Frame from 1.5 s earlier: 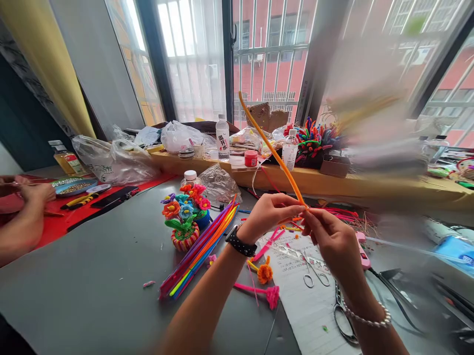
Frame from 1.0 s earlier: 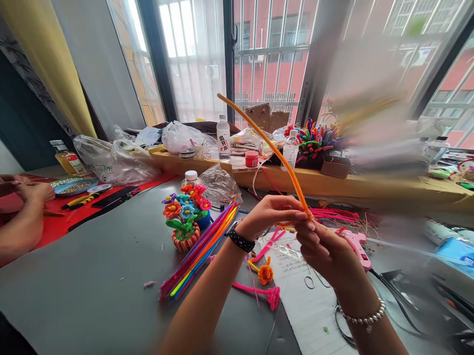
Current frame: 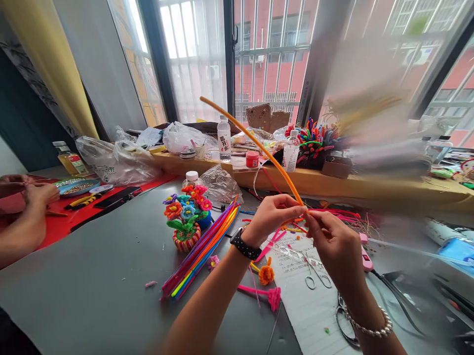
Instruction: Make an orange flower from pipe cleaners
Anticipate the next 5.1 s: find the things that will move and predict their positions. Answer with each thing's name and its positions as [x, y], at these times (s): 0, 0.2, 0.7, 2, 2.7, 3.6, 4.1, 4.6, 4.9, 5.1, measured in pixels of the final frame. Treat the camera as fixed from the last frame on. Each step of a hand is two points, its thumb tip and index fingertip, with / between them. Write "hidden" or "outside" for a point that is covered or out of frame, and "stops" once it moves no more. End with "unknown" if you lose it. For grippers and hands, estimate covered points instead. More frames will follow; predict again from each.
orange pipe cleaners: [287, 178] [283, 183] [291, 186] [288, 179] [288, 176] [273, 179] [284, 176] [295, 180] [291, 189] [288, 180]
left hand: [313, 209]/[303, 213] [309, 214]/[310, 213] [308, 216]/[305, 221] [307, 219]/[306, 222] [314, 216]/[306, 218] [307, 211]/[299, 217] [310, 221]/[313, 216] [313, 218]/[315, 215] stops
right hand: [307, 218]/[301, 217] [306, 219]/[300, 225] [307, 224]/[308, 236] [309, 228]/[310, 238] [306, 223]/[303, 228] [299, 221]/[296, 223] [313, 220]/[308, 234] [319, 225]/[325, 244] [319, 231]/[325, 246] [316, 227]/[322, 243]

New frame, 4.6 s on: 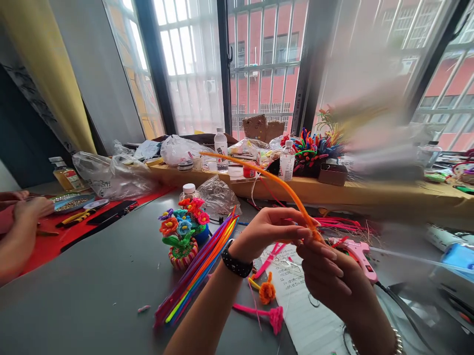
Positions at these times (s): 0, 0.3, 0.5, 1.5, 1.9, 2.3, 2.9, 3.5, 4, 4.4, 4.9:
orange pipe cleaners: [292, 193] [289, 202] [285, 193] [296, 187] [281, 189] [287, 205] [294, 208] [284, 189] [278, 199] stops
left hand: [311, 233]/[313, 228] [310, 233]/[310, 232] [309, 231]/[311, 231] [314, 226]/[317, 230] [313, 219]/[310, 225] [312, 216]/[310, 228] [313, 229]/[316, 226] [308, 227]/[310, 229] [313, 231]/[318, 224] [308, 238]/[317, 225] [306, 244]/[310, 240]
right hand: [318, 240]/[326, 260] [318, 247]/[326, 262] [315, 242]/[323, 259] [318, 236]/[322, 251] [310, 227]/[316, 257] [315, 232]/[311, 230] [319, 229]/[317, 243] [310, 233]/[302, 238] [318, 234]/[311, 235] [314, 236]/[306, 241] [313, 247]/[311, 255]

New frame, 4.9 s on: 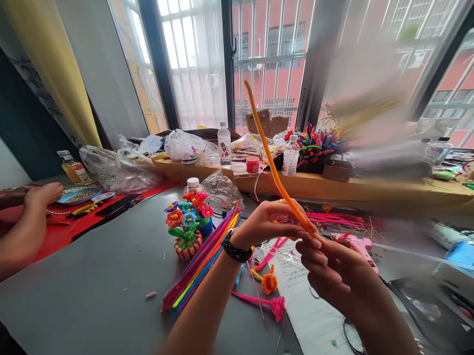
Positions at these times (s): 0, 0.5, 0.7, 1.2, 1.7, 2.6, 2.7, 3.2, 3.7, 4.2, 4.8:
orange pipe cleaners: [284, 193] [284, 187] [290, 205] [327, 225] [334, 220] [335, 248] [341, 255] [335, 296] [315, 232] [322, 223] [330, 220]
left hand: [309, 236]/[314, 233] [315, 221]/[312, 223] [319, 220]/[319, 225] [328, 231]/[331, 221] [326, 226]/[337, 212] [339, 254]/[327, 254] [342, 261]/[330, 262] [346, 312]/[325, 303] [309, 234]/[298, 243] [314, 216]/[312, 222] [335, 229]/[328, 222]
right hand: [317, 239]/[315, 247] [309, 233]/[311, 231] [324, 229]/[321, 228] [353, 233]/[346, 229] [334, 232]/[332, 228] [323, 260]/[319, 262] [326, 267]/[324, 272] [321, 259]/[331, 264] [332, 242]/[330, 245] [329, 233]/[321, 228] [334, 241]/[328, 237]

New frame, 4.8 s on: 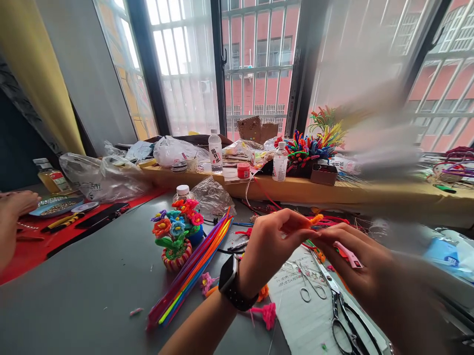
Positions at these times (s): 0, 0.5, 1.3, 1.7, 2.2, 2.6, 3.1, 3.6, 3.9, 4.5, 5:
orange pipe cleaners: [314, 225] [303, 233] [306, 248] [304, 241] [309, 228] [313, 235] [303, 236] [298, 231] [303, 248] [325, 251] [313, 256]
left hand: [318, 233]/[313, 226] [316, 232]/[308, 235] [313, 227]/[313, 246] [306, 217]/[309, 228] [312, 226]/[318, 237] [312, 221]/[321, 231] [314, 224]/[310, 237] [304, 218]/[302, 222] [307, 221]/[308, 223] [320, 246]/[324, 247] [311, 245]/[315, 253]
right hand: [318, 245]/[313, 242] [325, 250]/[315, 239] [320, 245]/[315, 247] [316, 238]/[317, 228] [317, 247]/[307, 235] [324, 242]/[322, 232] [320, 243]/[310, 236] [305, 246]/[299, 233] [311, 249]/[302, 243] [332, 235]/[329, 243] [316, 235]/[316, 252]

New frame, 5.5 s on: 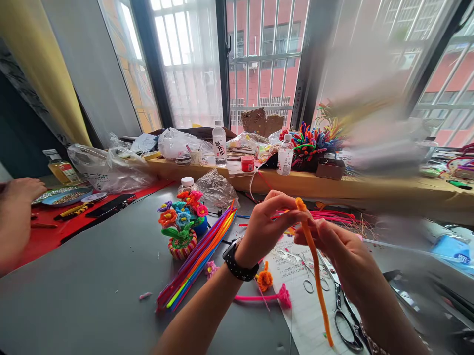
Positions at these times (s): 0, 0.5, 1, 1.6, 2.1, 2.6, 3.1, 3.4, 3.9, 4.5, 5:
orange pipe cleaners: [310, 239] [312, 227] [298, 223] [325, 235] [319, 237] [308, 216] [310, 208] [310, 213] [311, 215] [315, 233] [328, 249]
left hand: [307, 213]/[306, 218] [313, 218]/[310, 218] [307, 209]/[302, 212] [319, 227]/[317, 220] [311, 221]/[314, 224] [299, 202]/[300, 207] [306, 209]/[311, 208] [311, 212]/[314, 213] [310, 213]/[314, 213] [311, 214]/[317, 211] [322, 247]/[329, 244]
right hand: [314, 225]/[299, 234] [312, 232]/[309, 232] [300, 240]/[292, 233] [339, 225]/[335, 226] [323, 221]/[327, 243] [310, 234]/[313, 216] [318, 228]/[317, 214] [320, 231]/[314, 216] [320, 229]/[321, 218] [314, 245]/[306, 236] [340, 229]/[340, 235]

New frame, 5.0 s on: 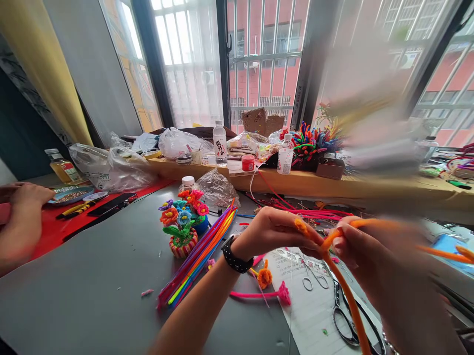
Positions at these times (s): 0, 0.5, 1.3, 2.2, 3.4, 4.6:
orange pipe cleaners: [327, 247] [322, 242] [296, 218] [318, 231] [289, 225] [304, 224]
left hand: [320, 244]/[328, 242] [314, 230]/[321, 232] [295, 203]/[295, 198] [316, 223]/[321, 225] [295, 202]/[296, 202] [308, 214]/[308, 216]
right hand: [338, 227]/[338, 233] [317, 217]/[317, 233] [314, 222]/[317, 226] [334, 220]/[332, 228] [295, 232]/[297, 225] [334, 215]/[333, 215]

